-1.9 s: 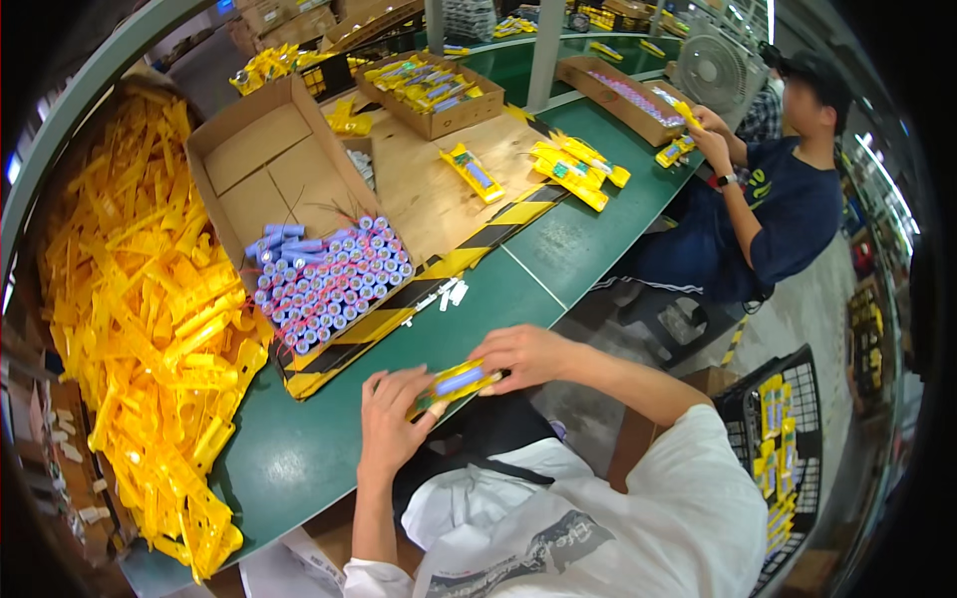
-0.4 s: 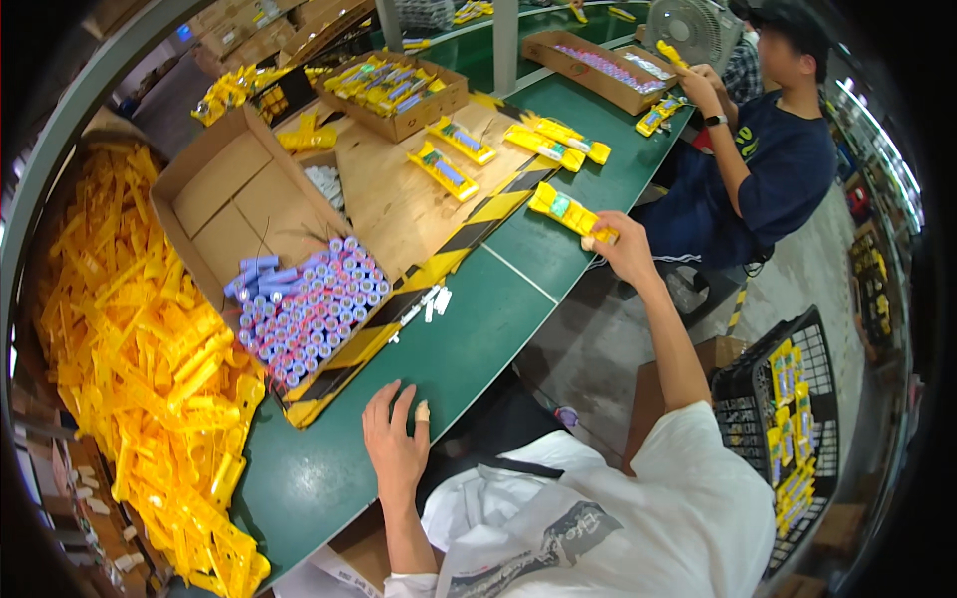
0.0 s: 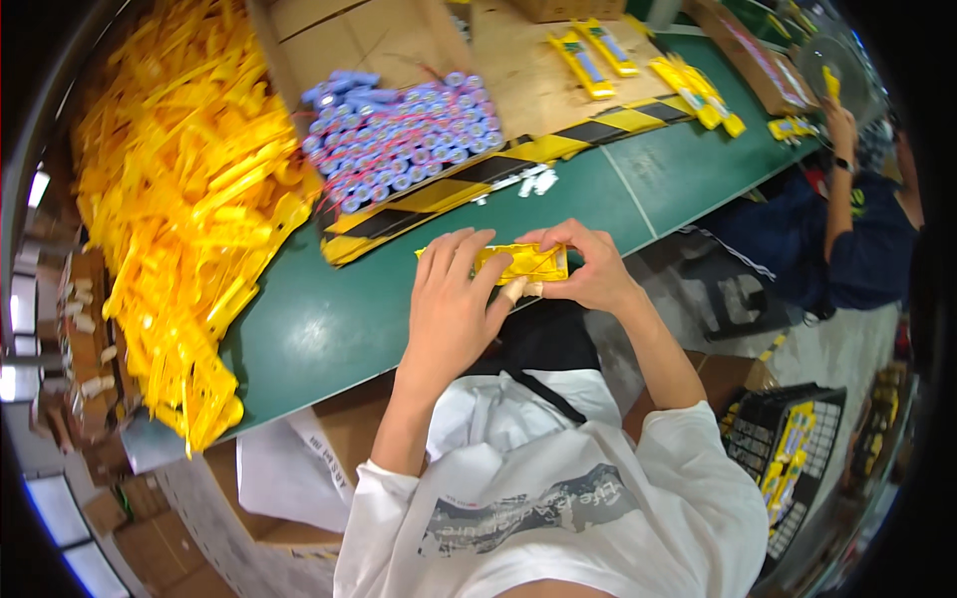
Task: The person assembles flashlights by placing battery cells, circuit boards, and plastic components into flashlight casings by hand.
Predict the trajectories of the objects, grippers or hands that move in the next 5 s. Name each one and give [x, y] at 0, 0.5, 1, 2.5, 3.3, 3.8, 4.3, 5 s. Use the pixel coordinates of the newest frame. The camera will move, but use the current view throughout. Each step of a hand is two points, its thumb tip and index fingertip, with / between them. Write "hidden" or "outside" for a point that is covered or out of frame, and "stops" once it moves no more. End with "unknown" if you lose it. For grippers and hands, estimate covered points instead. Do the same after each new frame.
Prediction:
yellow flashlight casing with circuit board: [501, 263] [458, 288] [455, 286] [440, 288] [427, 294] [429, 296] [441, 294] [435, 278]
purple battery cell: hidden hidden hidden [574, 217] [461, 276] [455, 283] [463, 289] [443, 274]
left hand: [510, 285]/[505, 257] [458, 294]/[455, 289] [438, 300]/[429, 298] [440, 292]/[427, 292] [442, 296]/[434, 295] [437, 298]/[429, 291] [444, 305]/[440, 291] [425, 295]/[415, 285]
right hand: [534, 287]/[550, 249] [495, 303]/[493, 269] [508, 285]/[504, 253] [576, 237]/[562, 210] [482, 288]/[457, 273] [481, 290]/[454, 274] [482, 296]/[466, 285] [556, 257]/[554, 213]

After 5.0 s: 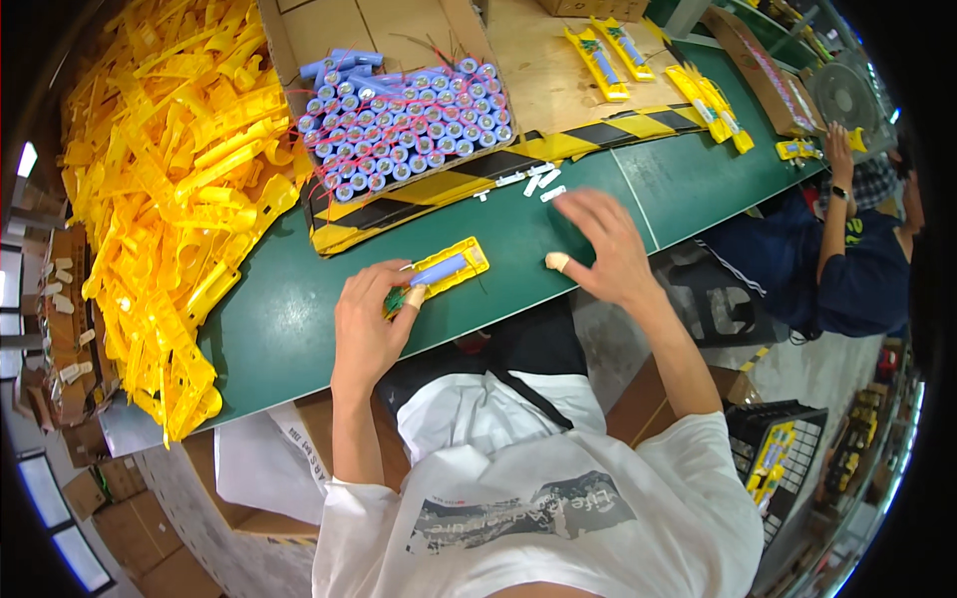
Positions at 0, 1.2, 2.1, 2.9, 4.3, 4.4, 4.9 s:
yellow flashlight casing with circuit board: [431, 277] [434, 284] [435, 286] [460, 284] [650, 55] stops
purple battery cell: [438, 271] [445, 278] [442, 282] [465, 282] [654, 61] stops
small white foam pad: [552, 194] [480, 264] [481, 268] [503, 272] hidden hidden hidden
left hand: [417, 292]/[407, 280] [421, 297]/[413, 285] [422, 301]/[413, 289] [442, 300]/[436, 285] [491, 292]/[492, 268] stops
right hand: [557, 260]/[559, 214] [485, 255]/[477, 250] [488, 258]/[488, 250] [516, 302]/[512, 274] [658, 91]/[669, 84] [659, 91]/[669, 86] [655, 94]/[666, 91]

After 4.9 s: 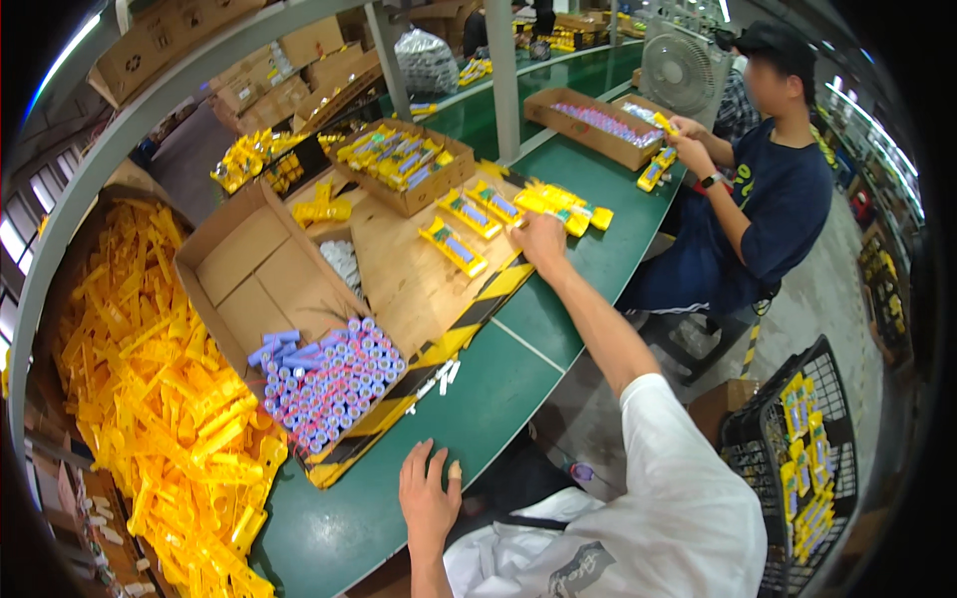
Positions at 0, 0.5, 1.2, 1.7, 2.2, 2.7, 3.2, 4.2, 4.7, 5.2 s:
yellow flashlight casing with circuit board: [468, 214] [468, 214] [468, 214] [468, 214] [470, 210] [509, 168] [500, 182] stops
yellow flashlight casing with circuit board: [496, 203] [494, 138] [458, 136] [455, 125] stops
purple battery cell: [502, 205] [497, 136] [462, 136] [453, 129] [453, 129] [453, 129] [453, 129] hidden hidden hidden
empty yellow flashlight casing: hidden hidden hidden hidden hidden hidden hidden hidden [225, 382] [375, 478]
left hand: [454, 469]/[445, 454] [456, 470]/[447, 452] [463, 482]/[451, 468] [458, 471]/[447, 455] [460, 465]/[451, 449] [457, 464]/[447, 449] [460, 462]/[448, 445] [217, 438]/[204, 421] [230, 419]/[223, 412] [352, 485]/[345, 476]
right hand: [517, 229]/[526, 219] [504, 157]/[518, 151] [476, 143]/[477, 139] [529, 206]/[522, 193] [494, 237]/[505, 224] [521, 195]/[538, 192] [498, 206]/[524, 203] [433, 321]/[425, 305] [452, 427]/[447, 425] [406, 482]/[386, 439]

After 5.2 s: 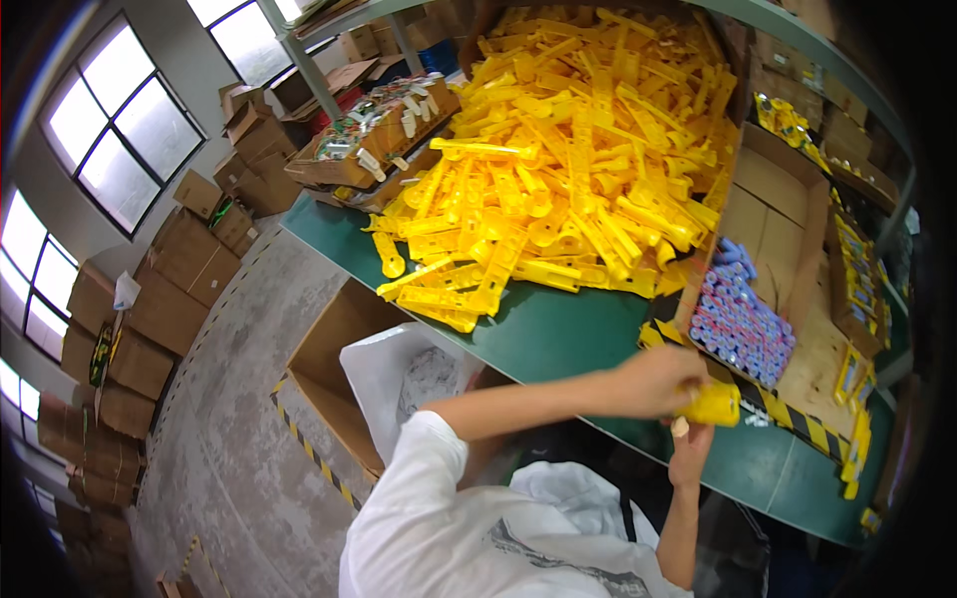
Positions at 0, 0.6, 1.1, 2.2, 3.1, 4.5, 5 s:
empty yellow flashlight casing: [706, 404] [658, 409] [655, 416] [645, 410] [672, 456] [674, 445] [670, 440]
bunch of wired circuit boards: hidden hidden [401, 88] [362, 38] [635, 261] [600, 348] [600, 348]
left hand: [691, 386]/[694, 375] [468, 161]/[468, 158] [400, 119]/[426, 89] [358, 46]/[351, 38] [610, 253]/[622, 214] [411, 137]/[423, 126] [360, 73]/[350, 70]
right hand: [682, 424]/[706, 391] [649, 433]/[651, 426] [648, 441]/[656, 448] [644, 429]/[648, 436] [659, 460]/[665, 460] [669, 460]/[680, 458] [661, 456]/[671, 457]

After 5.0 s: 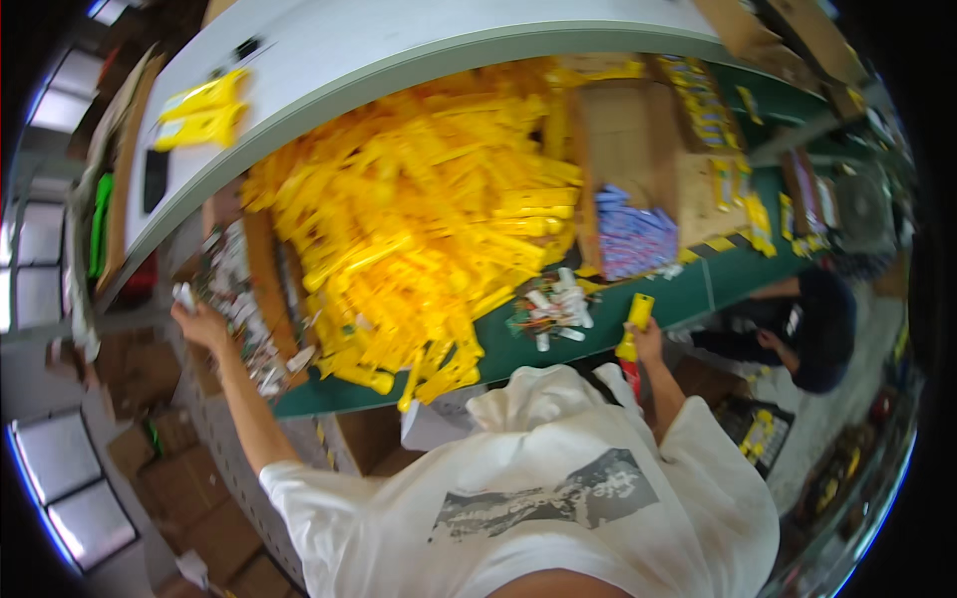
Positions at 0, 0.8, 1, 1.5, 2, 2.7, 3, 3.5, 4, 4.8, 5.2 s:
empty yellow flashlight casing: [634, 326] [656, 306] stops
small bunch of wired circuit boards: [185, 298] [515, 291] [533, 287] hidden hidden hidden hidden hidden hidden hidden hidden
cardboard box of purple batteries: [630, 182] [630, 182] [630, 182] [632, 175] [601, 189] [374, 256] [387, 244] [396, 252] stops
left hand: [199, 285]/[187, 290] [525, 300]/[515, 284] [540, 288]/[528, 268] [585, 206]/[582, 203] [559, 221]/[549, 226] [365, 295]/[384, 284] [372, 283]/[380, 276] [455, 375]/[453, 372] [497, 395]/[494, 398] [417, 370]/[408, 374] [423, 387]/[411, 385]
right hand: [632, 326]/[637, 321] [651, 306]/[653, 300] [658, 305]/[665, 302] [674, 228]/[666, 226] [665, 224]/[656, 230] [437, 215]/[454, 225] [462, 210]/[470, 222] [645, 280]/[640, 272] [680, 325]/[680, 314] [626, 360]/[625, 357] [665, 319]/[670, 311]

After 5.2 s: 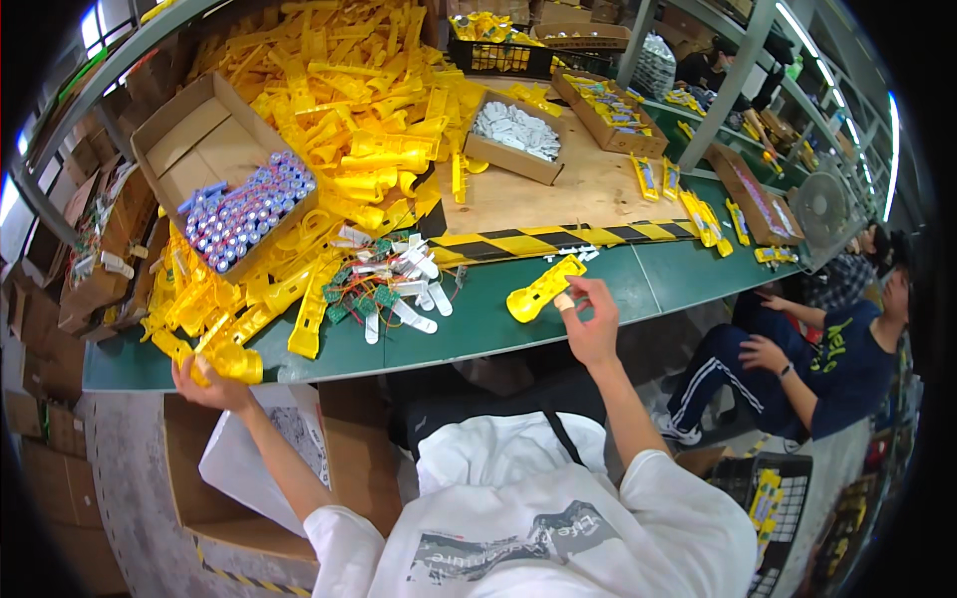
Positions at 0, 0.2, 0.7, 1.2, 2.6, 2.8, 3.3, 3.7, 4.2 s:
empty yellow flashlight casing: [546, 287] [547, 288] [545, 271] [541, 213] [556, 270] [526, 295] [513, 314] stops
empty yellow flashlight casing: [221, 363] [240, 374] [490, 208] [471, 210] stops
small cardboard box of white plastic parts: [516, 136] [516, 136] [516, 136] [517, 134] [551, 158] stops
handful of small white plastic parts: hidden hidden hidden hidden [565, 166] [570, 198] [585, 263] [550, 274] [563, 298]
left hand: [198, 360]/[190, 358] [222, 376]/[205, 356] [485, 185]/[473, 175] [478, 135]/[458, 118] [554, 284]/[557, 272] [528, 312]/[537, 298] [519, 336]/[521, 315] stops
right hand: [567, 302]/[571, 284] [567, 302]/[575, 284] [545, 295]/[554, 280] [552, 240]/[550, 217] [555, 172]/[554, 167] [563, 192]/[562, 188] [577, 285]/[586, 259] [549, 280]/[547, 260] [548, 295]/[562, 292]

